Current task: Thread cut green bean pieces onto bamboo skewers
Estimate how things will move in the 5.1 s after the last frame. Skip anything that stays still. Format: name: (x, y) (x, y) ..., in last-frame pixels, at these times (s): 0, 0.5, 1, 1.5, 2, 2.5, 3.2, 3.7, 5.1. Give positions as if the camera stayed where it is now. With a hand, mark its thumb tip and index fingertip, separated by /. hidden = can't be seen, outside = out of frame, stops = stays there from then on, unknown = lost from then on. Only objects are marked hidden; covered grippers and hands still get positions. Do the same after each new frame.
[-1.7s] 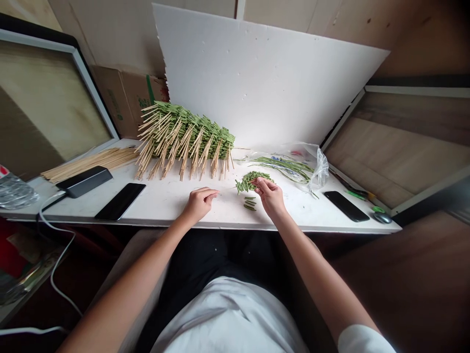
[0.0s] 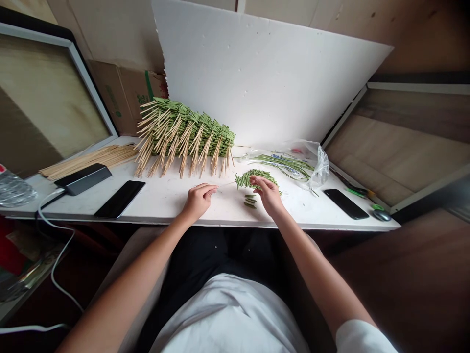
cut green bean piece: (250, 195) (250, 194) (253, 189) (262, 181) (256, 181) stops
right hand: (256, 179)/(250, 179) (249, 197)/(252, 194) (252, 190)/(253, 189) (265, 176)/(261, 179) (262, 177)/(259, 177) (261, 177)/(258, 177) (260, 177)/(258, 177) (258, 178)/(255, 179) (255, 179)/(255, 174)

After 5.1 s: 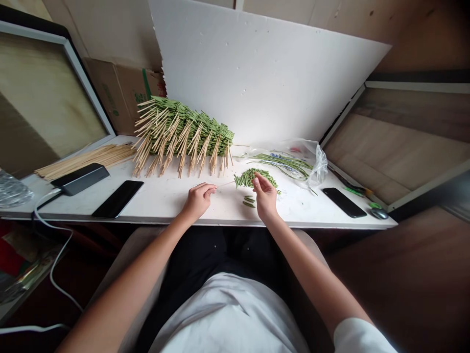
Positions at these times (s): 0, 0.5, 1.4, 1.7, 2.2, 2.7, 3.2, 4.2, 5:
right hand: (254, 178)/(254, 173) (260, 176)/(257, 176) (259, 175)/(257, 176) (256, 178)/(253, 179) (253, 180)/(249, 179) (252, 184)/(253, 184) (261, 175)/(258, 176) (257, 177)/(254, 178) (252, 180)/(249, 178)

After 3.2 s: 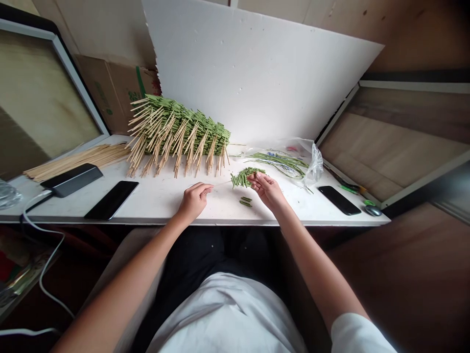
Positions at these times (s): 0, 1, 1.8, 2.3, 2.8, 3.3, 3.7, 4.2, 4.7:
cut green bean piece: hidden hidden (246, 198) (247, 200) (258, 177) (254, 177) stops
right hand: (258, 174)/(254, 175) (254, 176)/(251, 177) (248, 179)/(245, 177) (248, 198)/(248, 198) (260, 176)/(260, 177) (258, 175)/(260, 172) (257, 175)/(255, 174) stops

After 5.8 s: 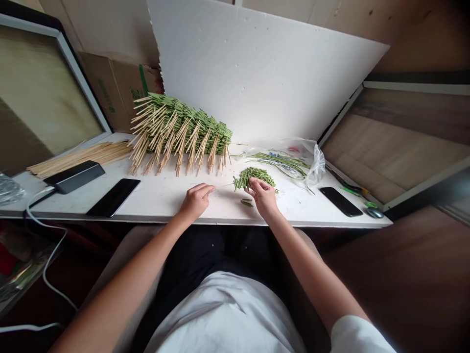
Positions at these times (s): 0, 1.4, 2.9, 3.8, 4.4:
right hand: (252, 179)/(251, 180) (261, 178)/(261, 175) (260, 176)/(256, 174) (257, 177)/(255, 174) (256, 177)/(254, 178)

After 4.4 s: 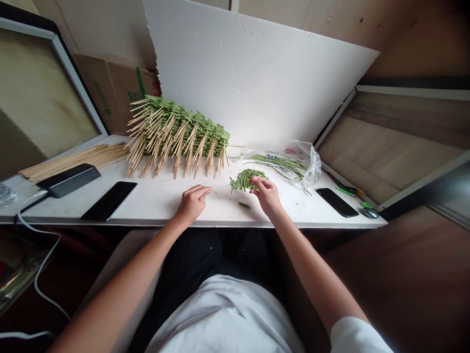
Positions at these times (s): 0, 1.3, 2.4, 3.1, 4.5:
cut green bean piece: (245, 205) (245, 205) (257, 182) (253, 182) (251, 187)
right hand: (253, 179)/(251, 180) (245, 196)/(245, 194) (261, 176)/(257, 179) (257, 178)/(254, 177) (253, 184)/(252, 185)

